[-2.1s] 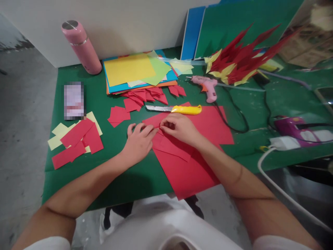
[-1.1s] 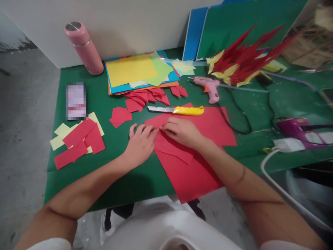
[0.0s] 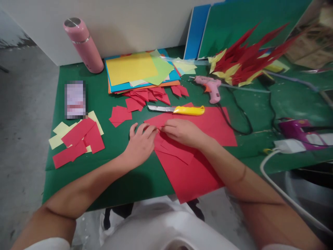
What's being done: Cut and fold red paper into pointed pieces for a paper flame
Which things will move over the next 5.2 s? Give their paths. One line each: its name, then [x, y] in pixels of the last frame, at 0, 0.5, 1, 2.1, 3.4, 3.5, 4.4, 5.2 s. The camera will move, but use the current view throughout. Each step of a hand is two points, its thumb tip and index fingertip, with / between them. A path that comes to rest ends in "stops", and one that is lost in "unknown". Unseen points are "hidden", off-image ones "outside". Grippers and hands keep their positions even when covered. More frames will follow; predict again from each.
left hand: [152, 137]/[158, 131] [152, 138]/[159, 131] [152, 137]/[159, 130] [153, 137]/[159, 130] [156, 131]/[155, 133] [155, 131]/[155, 133] [154, 130]/[153, 133] [152, 132]/[149, 132]
right hand: [164, 130]/[163, 132] [164, 130]/[162, 132] [166, 130]/[162, 131] [171, 128]/[169, 132] [160, 129]/[161, 132] [160, 129]/[161, 132] [159, 128]/[163, 131] [159, 127]/[156, 129]

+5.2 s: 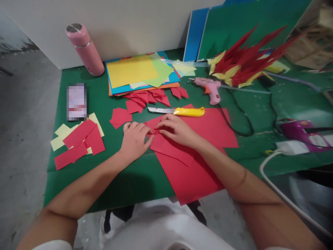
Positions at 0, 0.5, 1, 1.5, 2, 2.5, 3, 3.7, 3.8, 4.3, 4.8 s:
small folded red paper point: [155, 132] [154, 130] [157, 129] [156, 130] [156, 129] [156, 130] [159, 130] [161, 131] [161, 131] [160, 125] [172, 110]
left hand: [153, 134]/[150, 134] [153, 131]/[151, 130] [159, 128]/[152, 130] [155, 128]/[150, 133] [154, 124]/[150, 127] [154, 124]/[150, 126] [151, 122]/[145, 126] [158, 129]/[149, 131] [157, 127]/[148, 130] [153, 125]/[145, 130] [151, 123]/[146, 126]
right hand: [159, 129]/[156, 130] [160, 129]/[159, 131] [158, 131]/[158, 128] [157, 134]/[160, 131] [157, 132]/[160, 129] [157, 133]/[161, 129] [155, 136]/[158, 124] [157, 134]/[165, 125] [157, 133]/[164, 123] [161, 130]/[162, 118] [179, 108]/[177, 110]

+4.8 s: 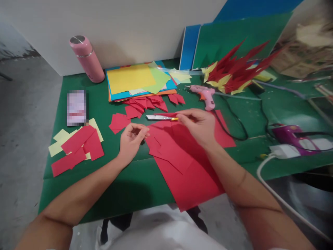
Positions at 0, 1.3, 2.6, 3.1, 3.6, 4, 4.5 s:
small folded red paper point: [170, 115] [171, 98] stops
red paper rectangle: [173, 155] [171, 151] [161, 133] [154, 129] stops
left hand: [150, 128]/[145, 131] [163, 157]/[168, 143] [166, 154]/[153, 140] [147, 131]/[150, 127] [154, 138]/[149, 121] [154, 136]/[149, 132] [152, 134]/[153, 129]
right hand: [177, 113]/[175, 115] [173, 119]/[170, 110] [169, 126]/[157, 113] [165, 127]/[165, 112] [163, 134]/[157, 127] [160, 130]/[160, 131] [159, 129]/[164, 119]

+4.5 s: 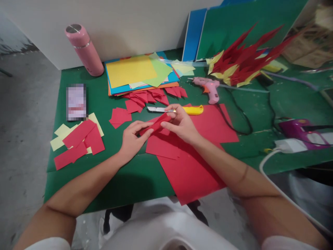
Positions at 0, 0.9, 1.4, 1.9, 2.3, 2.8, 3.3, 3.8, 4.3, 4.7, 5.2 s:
left hand: [153, 128]/[153, 124] [152, 127]/[153, 124] [152, 127]/[153, 124] [150, 126]/[152, 125] [150, 129]/[153, 127] [151, 132]/[153, 132] [149, 132]/[151, 135] [150, 133]/[151, 134] [148, 136]/[155, 135] [142, 136]/[145, 145] [142, 136]/[144, 145]
right hand: [160, 123]/[165, 113] [154, 125]/[158, 126] [155, 125]/[160, 126] [154, 127]/[158, 126] [154, 124]/[158, 126] [155, 124]/[156, 128] [155, 125]/[156, 127] [155, 124]/[155, 126] [154, 124]/[154, 123] [152, 126]/[154, 120] [161, 123]/[163, 110]

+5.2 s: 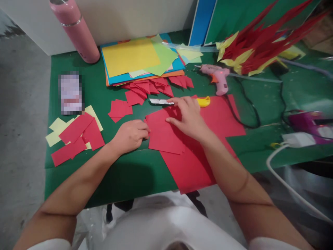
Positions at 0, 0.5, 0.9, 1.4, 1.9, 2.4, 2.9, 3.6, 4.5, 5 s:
red paper rectangle: [159, 123] [156, 128] [156, 129] [155, 130] [155, 128] stops
left hand: [143, 130]/[146, 140] [133, 119]/[145, 118] [152, 127]/[149, 113] [148, 125]/[153, 126] [148, 126]/[154, 128] [151, 129]/[153, 128] [151, 129]/[153, 128] [150, 129]/[152, 131] [150, 129]/[153, 131] [150, 135]/[152, 136]
right hand: [164, 116]/[166, 102] [154, 131]/[148, 122] [158, 123]/[156, 128] [154, 135]/[155, 133] [153, 131]/[156, 134] [154, 130]/[159, 132] [154, 129]/[160, 132] [153, 128]/[159, 130] [160, 137]/[158, 138] [162, 136]/[160, 138]

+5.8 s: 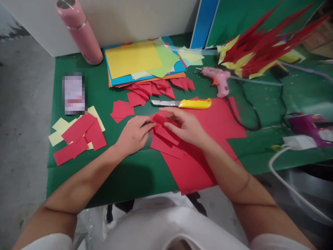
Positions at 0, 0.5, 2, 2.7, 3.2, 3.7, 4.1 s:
red paper rectangle: [164, 129] [163, 130] [163, 133] [163, 134] stops
right hand: [165, 123]/[158, 111] [166, 123]/[160, 121] [163, 125]/[158, 127] [162, 126]/[158, 129] [162, 126]/[158, 128] [164, 127]/[157, 129] [168, 123]/[158, 126]

